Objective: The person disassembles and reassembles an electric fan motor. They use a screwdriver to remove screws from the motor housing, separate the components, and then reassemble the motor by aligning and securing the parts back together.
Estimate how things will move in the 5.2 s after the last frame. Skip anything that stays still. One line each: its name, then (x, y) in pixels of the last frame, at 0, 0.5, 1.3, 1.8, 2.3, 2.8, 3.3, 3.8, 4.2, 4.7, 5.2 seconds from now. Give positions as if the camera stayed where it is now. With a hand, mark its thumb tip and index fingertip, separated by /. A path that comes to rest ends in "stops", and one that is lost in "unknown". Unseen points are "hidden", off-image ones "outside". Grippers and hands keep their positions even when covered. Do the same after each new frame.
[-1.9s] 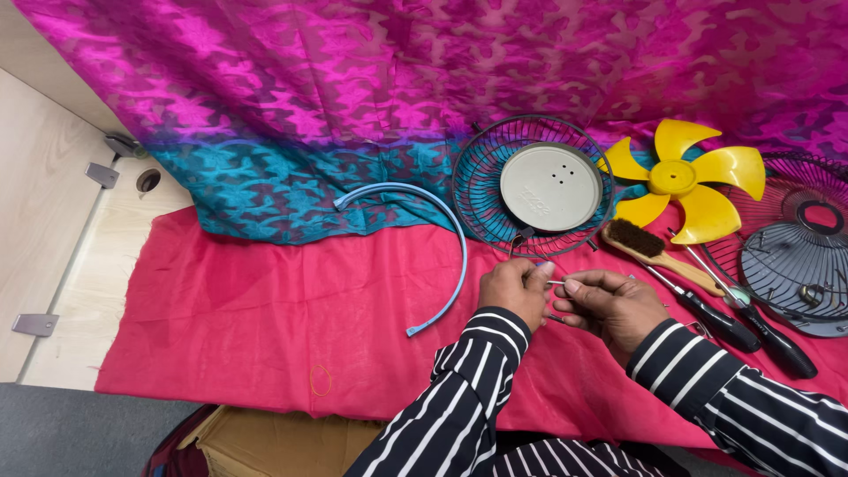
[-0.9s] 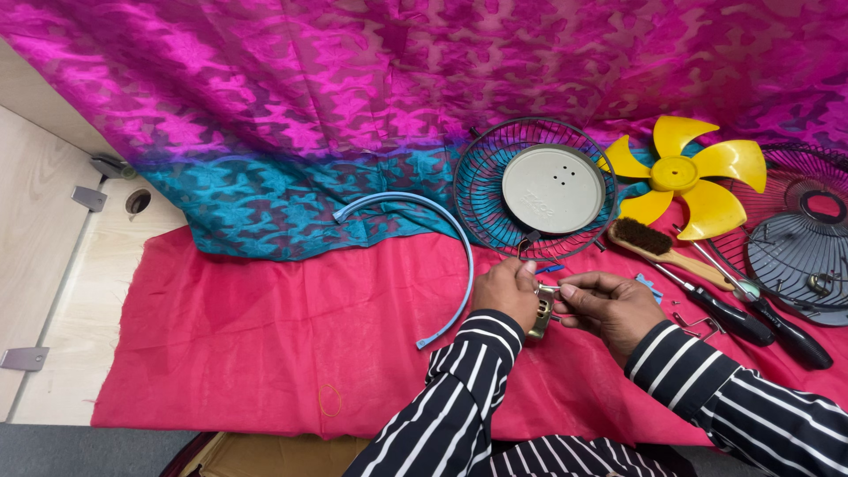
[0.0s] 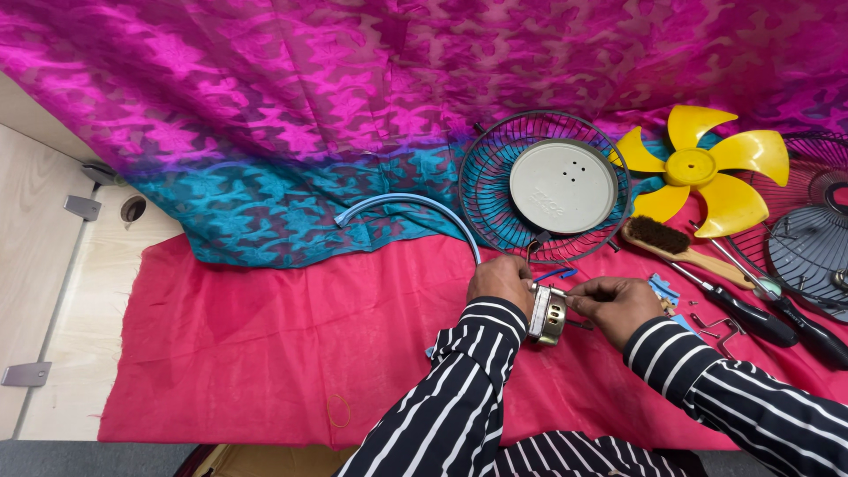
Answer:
left hand: (530, 283)/(528, 280) (525, 288)/(525, 274) (524, 282)/(517, 270) (525, 289)/(527, 276) (528, 307)/(526, 280) (529, 305)/(525, 287) (528, 284)/(531, 279) (527, 284)/(531, 277) (521, 285)/(522, 280) (522, 289)/(516, 288) (522, 304)/(522, 299)
right hand: (574, 300)/(569, 297) (563, 296)/(568, 285) (556, 300)/(556, 289) (556, 300)/(555, 289) (553, 299)/(555, 288) (555, 299)/(556, 289) (559, 298)/(558, 288) (558, 297)/(555, 287) (553, 295)/(554, 287) stops

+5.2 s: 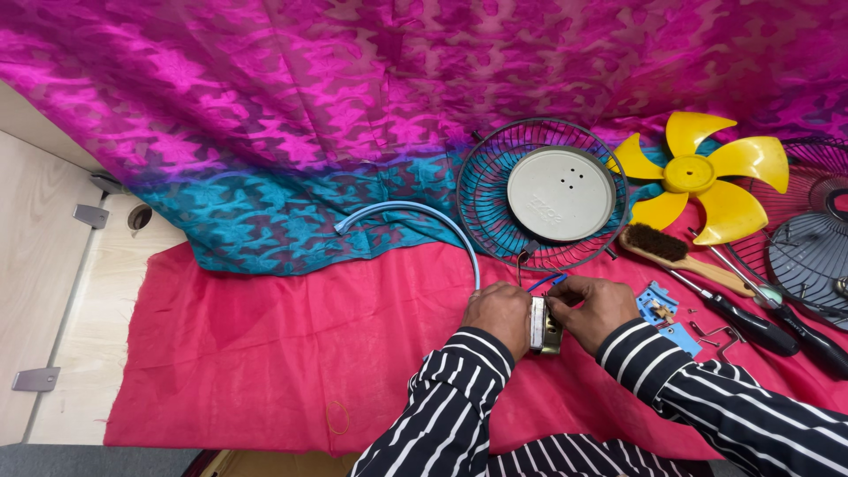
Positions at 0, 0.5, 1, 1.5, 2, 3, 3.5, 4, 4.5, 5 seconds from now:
left hand: (524, 312)/(524, 307) (524, 318)/(530, 302) (534, 322)/(525, 294) (536, 321)/(515, 292) (527, 318)/(518, 308) (526, 303)/(523, 296) (524, 303)/(519, 304) (547, 316)/(526, 305) (545, 315)/(530, 301) (544, 317)/(527, 297)

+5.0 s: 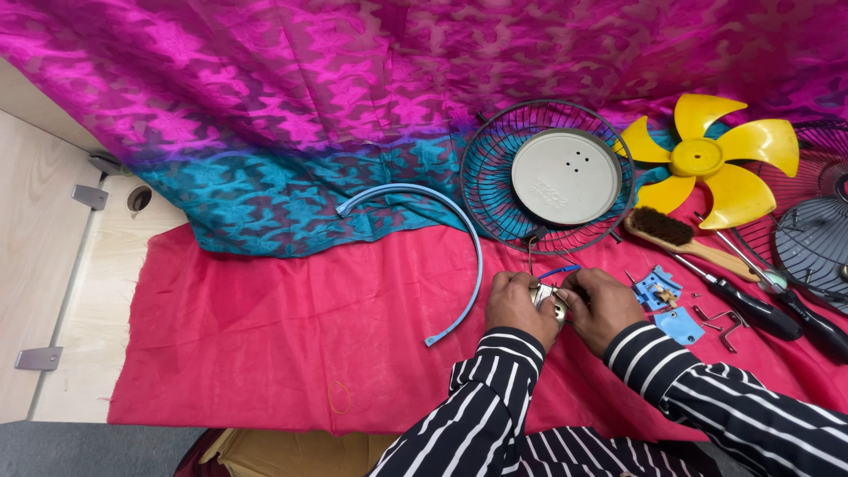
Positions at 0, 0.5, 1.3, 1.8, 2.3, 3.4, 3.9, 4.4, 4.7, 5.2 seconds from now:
black-handled screwdriver: (735, 297) (735, 297) (729, 298) (737, 299) (747, 290) (648, 309) (646, 315) (640, 321) stops
right hand: (563, 292)/(569, 285) (650, 287)/(660, 272) (752, 318)/(772, 299) (743, 323)/(762, 300) (795, 301)/(778, 299) (678, 319)/(677, 312) (673, 331)/(666, 316) (670, 340)/(659, 324) stops

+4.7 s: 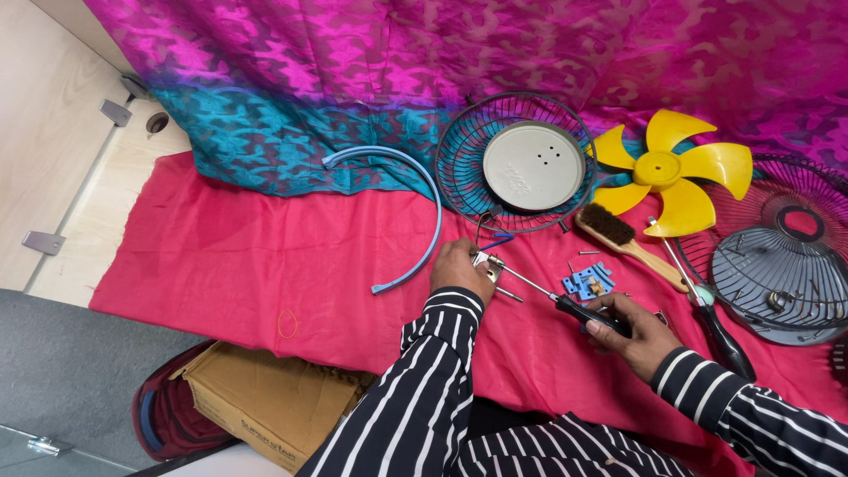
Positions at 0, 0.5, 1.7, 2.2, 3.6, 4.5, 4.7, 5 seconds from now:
right hand: (590, 326)/(587, 313) (594, 327)/(589, 315) (589, 324)/(587, 313) (590, 328)/(589, 316) (575, 343)/(573, 335) (581, 345)/(586, 312) (586, 330)/(594, 302) (585, 340)/(598, 312)

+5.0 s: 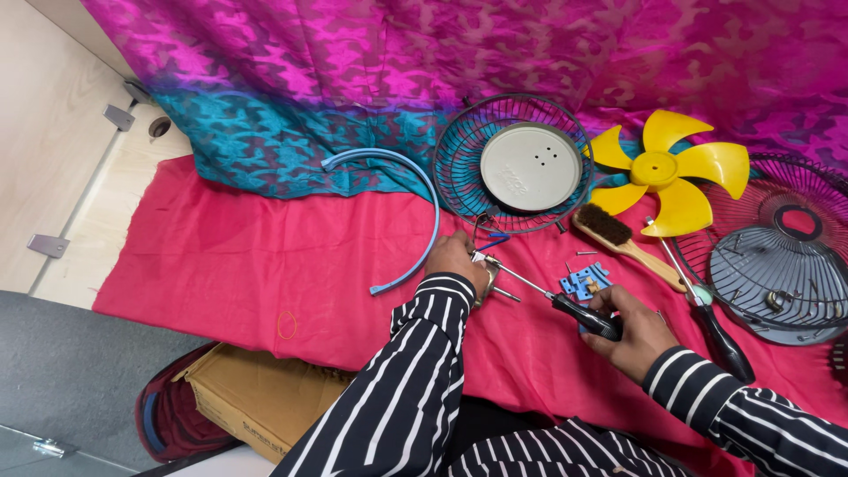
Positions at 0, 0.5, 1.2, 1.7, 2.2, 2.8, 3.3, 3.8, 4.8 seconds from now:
black-handled screwdriver: (558, 301) (560, 288) (556, 289) (560, 287) (558, 285) (555, 284) (555, 283) (554, 283) (552, 273)
left hand: (481, 263)/(469, 249) (481, 259)/(470, 248) (480, 259)/(471, 248) (481, 260)/(469, 244) (484, 261)/(469, 246) (484, 263)/(466, 247) (486, 261)/(469, 238) (462, 251)/(462, 242) (457, 250)/(458, 244)
right hand: (580, 336)/(594, 308) (588, 316)/(600, 298) (587, 309)/(598, 298) (591, 306)/(597, 305) (595, 296)/(596, 303) (590, 298)/(592, 299) (584, 304)/(594, 292) (585, 307)/(592, 293) (585, 291)/(588, 274)

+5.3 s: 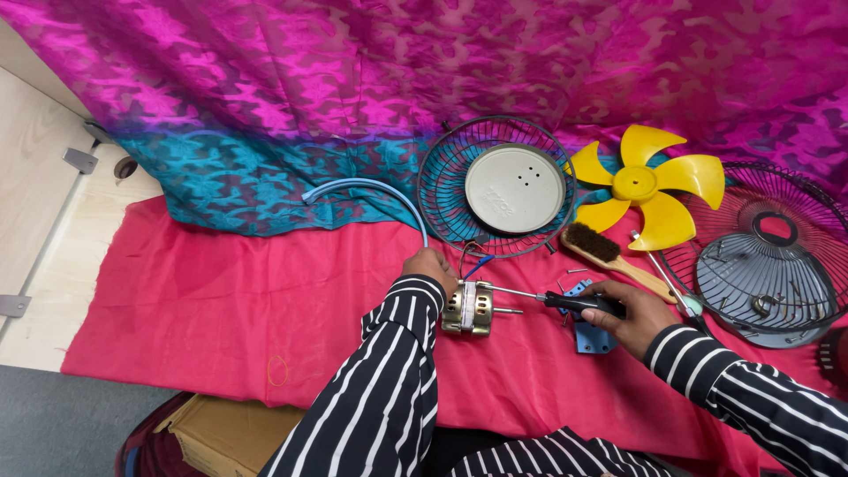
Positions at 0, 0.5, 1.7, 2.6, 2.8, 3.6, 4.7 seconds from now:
right hand: (585, 315)/(583, 293) (585, 309)/(584, 289) (582, 312)/(581, 293) (584, 294)/(582, 302) (579, 311)/(584, 297) (579, 299)/(581, 278) (584, 292)/(584, 281)

